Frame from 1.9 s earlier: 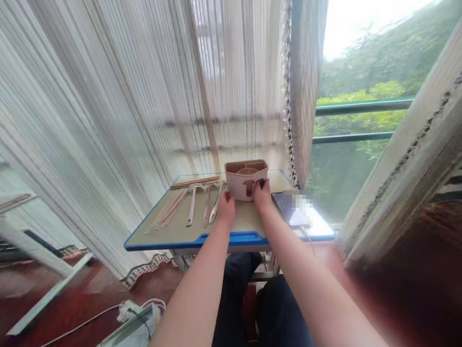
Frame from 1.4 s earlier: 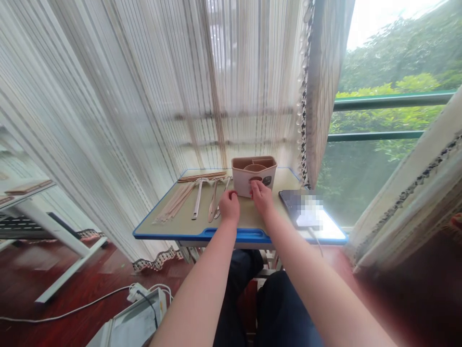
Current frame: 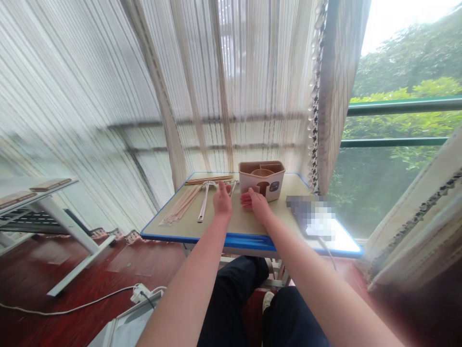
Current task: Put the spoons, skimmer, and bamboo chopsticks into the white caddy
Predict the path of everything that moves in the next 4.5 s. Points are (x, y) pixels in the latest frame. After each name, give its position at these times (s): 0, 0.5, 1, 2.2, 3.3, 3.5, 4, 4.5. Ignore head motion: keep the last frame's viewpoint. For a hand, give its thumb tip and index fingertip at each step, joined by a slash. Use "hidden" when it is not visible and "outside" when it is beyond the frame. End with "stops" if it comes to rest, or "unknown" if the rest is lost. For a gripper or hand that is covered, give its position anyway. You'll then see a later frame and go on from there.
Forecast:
steel soup spoon: (232, 191) (232, 191) (232, 191) (232, 191) (228, 194) (228, 193) (228, 183) (233, 175)
left hand: (220, 183)/(232, 188) (210, 190)/(221, 191) unknown
right hand: (251, 188)/(243, 198) (233, 192)/(233, 200) (237, 191)/(233, 197) (236, 187)/(233, 194) (233, 194)/(231, 193) (232, 194)/(230, 193) (231, 188)/(229, 186) (232, 182)/(229, 183)

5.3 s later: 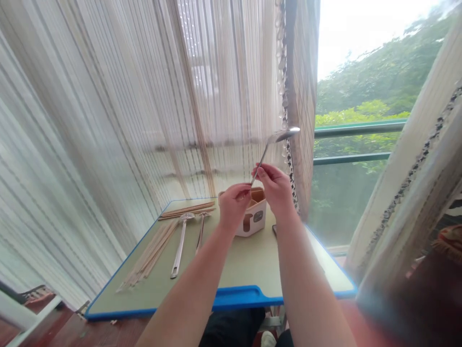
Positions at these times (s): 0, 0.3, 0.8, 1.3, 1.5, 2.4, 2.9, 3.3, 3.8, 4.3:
steel soup spoon: (262, 160) (281, 165) (281, 168) (278, 177) (278, 179) (269, 191) (270, 189) stops
left hand: (249, 193)/(253, 188) (262, 189)/(268, 187) (266, 191)/(269, 191) (264, 196)/(268, 195) (264, 196)/(268, 195) (262, 197)/(265, 201) (262, 195)/(264, 201) (227, 177)/(228, 179) (185, 220)/(186, 216) (193, 226)/(196, 223)
right hand: (261, 169)/(256, 165) (277, 171)/(273, 169) (277, 178)/(273, 174) (275, 183)/(271, 181) (274, 184)/(272, 182) (271, 188)/(268, 187) (276, 190)/(276, 188) (273, 196)/(278, 195) (212, 238)/(206, 233) (208, 236)/(205, 223)

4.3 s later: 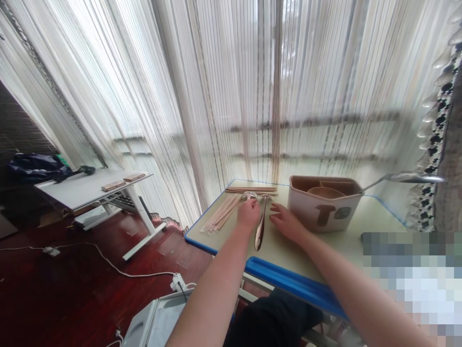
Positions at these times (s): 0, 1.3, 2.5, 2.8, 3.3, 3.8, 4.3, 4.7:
steel serving spoon: (262, 221) (261, 208) (276, 193) (283, 200) (291, 196) (345, 184) (434, 146) (402, 152)
left hand: (258, 204)/(260, 202) (263, 216)/(261, 216) (272, 204)/(272, 201) (279, 209)/(280, 207) (285, 215)/(284, 210) (330, 200)/(331, 199) (408, 173)/(407, 174) (383, 178)/(384, 178)
right hand: (272, 217)/(270, 205) (282, 209)/(277, 205) (295, 192)/(290, 189) (297, 191)/(295, 190) (311, 185)/(309, 185) (375, 171)/(372, 169) outside (426, 138)/(426, 141)

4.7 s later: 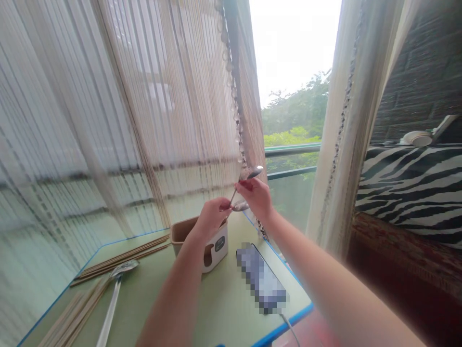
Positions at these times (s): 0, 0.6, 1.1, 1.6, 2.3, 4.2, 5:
steel serving spoon: (237, 188) (238, 200) (234, 202) (233, 209) stops
left hand: (231, 211)/(233, 210) (228, 221)/(229, 219) (228, 223)/(228, 226) (230, 220)/(231, 220) (230, 226)/(232, 225) outside/(96, 336) (103, 345)/(101, 343)
right hand: (238, 185)/(239, 186) (241, 199)/(242, 192) (247, 197)/(247, 187) (247, 205)/(244, 201) (252, 202)/(249, 199) unknown

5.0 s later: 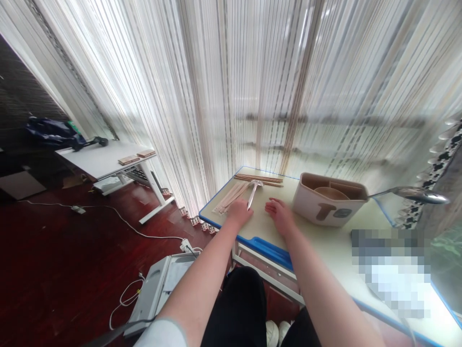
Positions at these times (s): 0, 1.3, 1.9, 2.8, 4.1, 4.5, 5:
steel perforated skimmer: (253, 195) (263, 189) (277, 181) (406, 165) (393, 189) (385, 191) (386, 192)
left hand: (250, 209)/(247, 209) (254, 205)/(257, 205) (266, 204)/(271, 196) (380, 188)/(377, 188) (369, 199)/(366, 201) (373, 198)/(367, 202) (377, 205)/(369, 204)
right hand: (271, 201)/(271, 199) (267, 186)/(264, 184) (280, 172)/(276, 174) (431, 157)/(423, 156) outside/(458, 170) (440, 194)/(430, 180) (431, 191)/(422, 184)

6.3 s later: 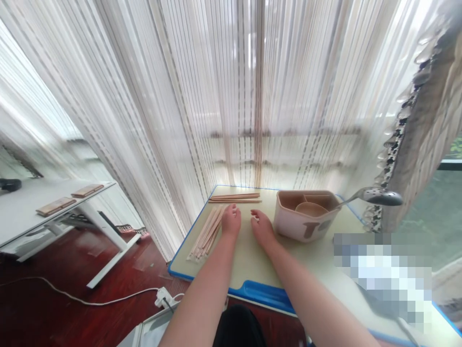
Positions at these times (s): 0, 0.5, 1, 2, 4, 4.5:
bunch of bamboo chopsticks: (235, 198) (235, 198) (235, 198) (233, 199) (241, 228) (244, 228)
left hand: (238, 209)/(238, 205) (270, 225)/(270, 217) (265, 228)/(269, 219) (220, 202)/(228, 199) (229, 202)/(239, 201) (229, 203)/(236, 207)

